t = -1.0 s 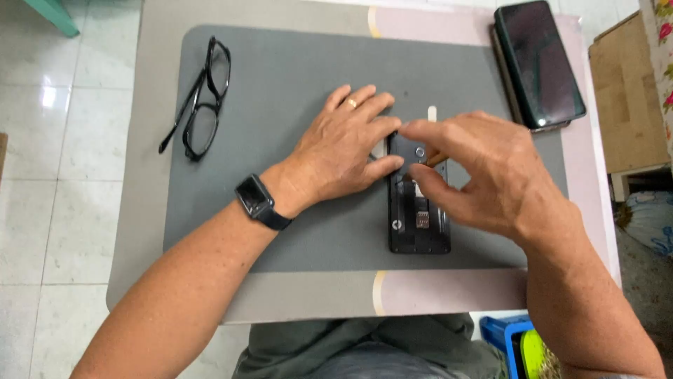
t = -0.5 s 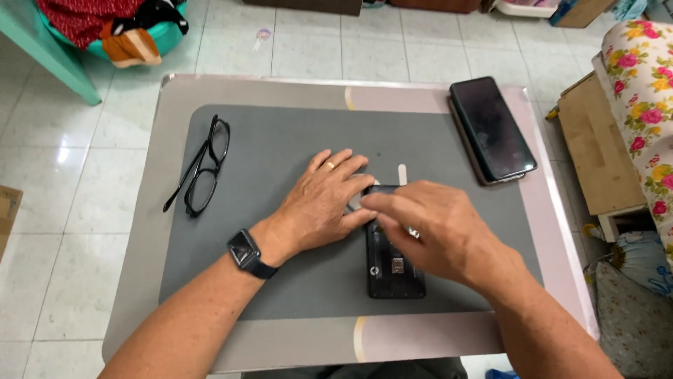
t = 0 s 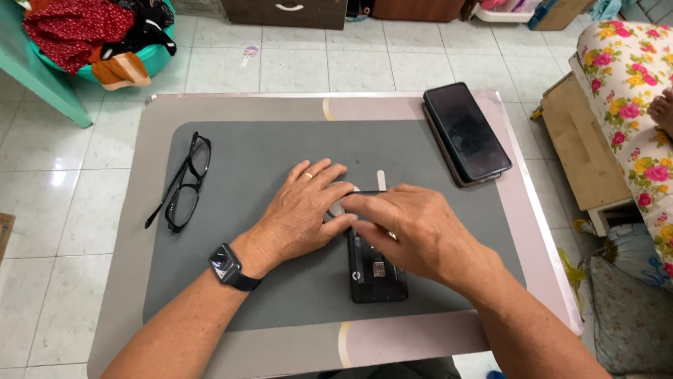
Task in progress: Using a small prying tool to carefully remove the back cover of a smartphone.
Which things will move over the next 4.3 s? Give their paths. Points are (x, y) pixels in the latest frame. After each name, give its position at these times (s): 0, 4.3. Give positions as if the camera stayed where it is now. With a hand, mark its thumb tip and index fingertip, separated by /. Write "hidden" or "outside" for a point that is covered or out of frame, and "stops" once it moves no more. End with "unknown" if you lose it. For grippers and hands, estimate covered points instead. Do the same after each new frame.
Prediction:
left hand: (351, 219)/(350, 194) (317, 212)/(302, 200)
right hand: (357, 218)/(350, 206) (363, 287)/(350, 286)

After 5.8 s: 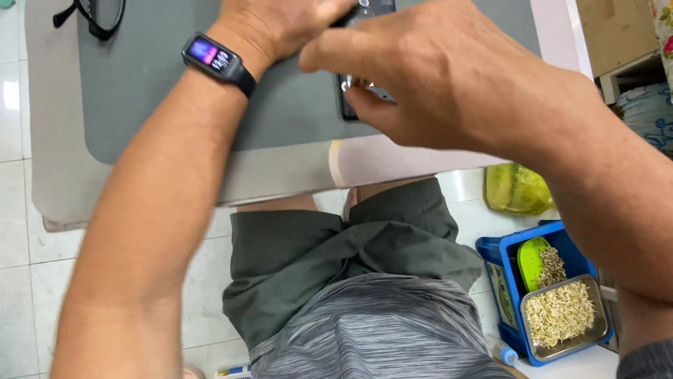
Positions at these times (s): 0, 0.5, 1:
right hand: (372, 80)/(315, 64) (343, 78)/(317, 94) (333, 84)/(325, 86)

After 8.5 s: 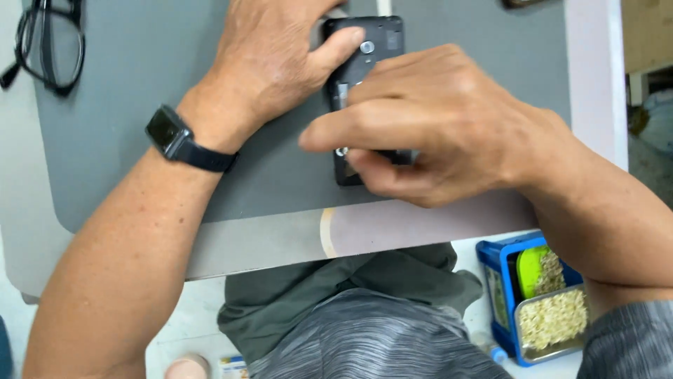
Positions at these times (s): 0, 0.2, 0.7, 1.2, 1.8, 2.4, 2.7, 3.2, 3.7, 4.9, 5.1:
small brass-colored precision screwdriver: hidden hidden hidden (407, 193) (427, 166) (479, 168) (479, 166) (475, 169) stops
right hand: (354, 130)/(316, 145) (338, 134)/(311, 137) (356, 155)/(352, 163) (387, 163)/(347, 165) (422, 145)/(404, 132) (465, 135)/(467, 127) (464, 135)/(463, 129) (469, 140)/(462, 135) (471, 139)/(465, 134) stops

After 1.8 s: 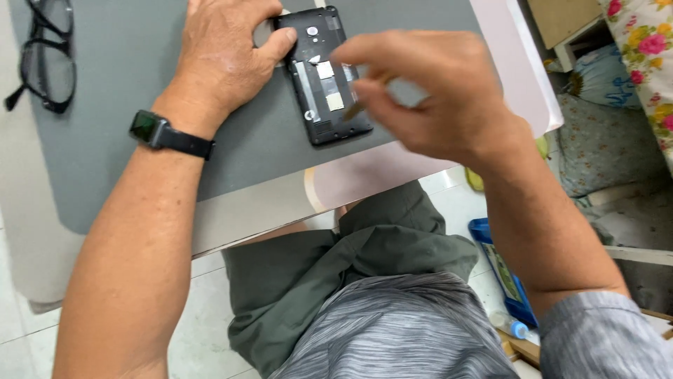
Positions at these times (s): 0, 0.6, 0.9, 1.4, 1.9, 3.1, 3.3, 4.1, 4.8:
small brass-colored precision screwdriver: (371, 93) (416, 93) (416, 92) (414, 97) (416, 96) (418, 99) (416, 98) (403, 94) (408, 92)
right hand: (364, 79)/(344, 64) (399, 72)/(396, 58) (399, 72)/(394, 61) (404, 75)/(395, 68) (405, 74)/(397, 67) (407, 76)/(401, 75) (406, 76)/(400, 71) (398, 82)/(378, 61) (388, 75)/(386, 60)

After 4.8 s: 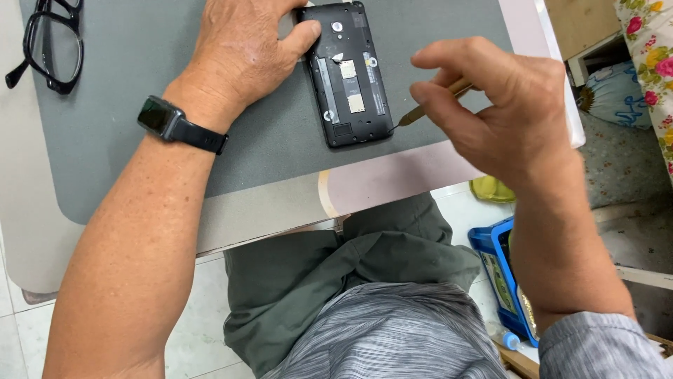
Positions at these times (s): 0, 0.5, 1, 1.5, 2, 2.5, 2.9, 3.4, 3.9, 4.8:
small brass-colored precision screwdriver: (439, 100) (448, 97) (449, 100) (443, 96) (433, 103) (408, 112) (404, 112) (399, 111) (395, 113) (412, 103)
left hand: (312, 25)/(303, 13) (313, 23)/(308, 11) (322, 25)/(314, 9) (317, 44)/(309, 4) (320, 52)/(309, 7) (307, 35)/(308, 12) stops
right hand: (417, 80)/(419, 65) (435, 87)/(435, 54) (434, 87)/(433, 69) (438, 86)/(421, 79) (428, 96)/(418, 90) (422, 102)/(400, 103) (411, 113)/(386, 118) (412, 93)/(379, 99) (396, 90)/(384, 96) (404, 108)/(380, 88)

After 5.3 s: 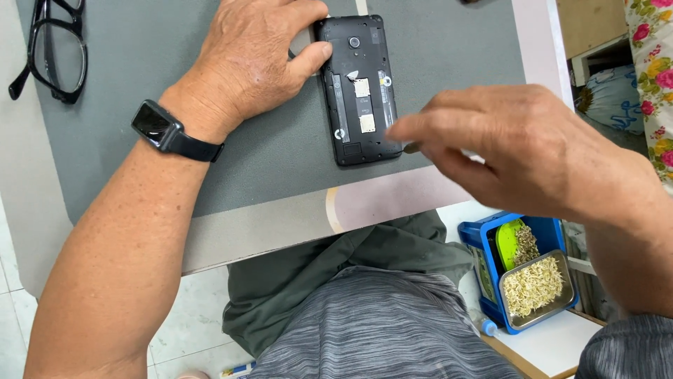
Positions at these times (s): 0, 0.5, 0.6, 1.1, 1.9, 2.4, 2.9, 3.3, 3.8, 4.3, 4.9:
small brass-colored precision screwdriver: (419, 146) (420, 147) (421, 146) (427, 142) (444, 133) (442, 136) (452, 111) (446, 109) (433, 106) (430, 113) (434, 107)
left hand: (324, 47)/(318, 26) (326, 46)/(323, 22) (326, 46)/(321, 23) (325, 46)/(321, 23) (324, 43)/(322, 23) (326, 43)/(323, 18) (325, 43)/(322, 22) (325, 44)/(322, 20) (333, 46)/(313, 27) (319, 29)/(315, 37) (316, 29)/(316, 34)
right hand: (426, 144)/(395, 133) (428, 141)/(397, 133) (421, 140)/(404, 124) (419, 138)/(408, 120) (432, 120)/(417, 107) (427, 138)/(412, 109) (434, 95)/(431, 83) (431, 94)/(424, 83) (412, 104)/(393, 76) (419, 100)/(400, 85) (425, 105)/(404, 76)

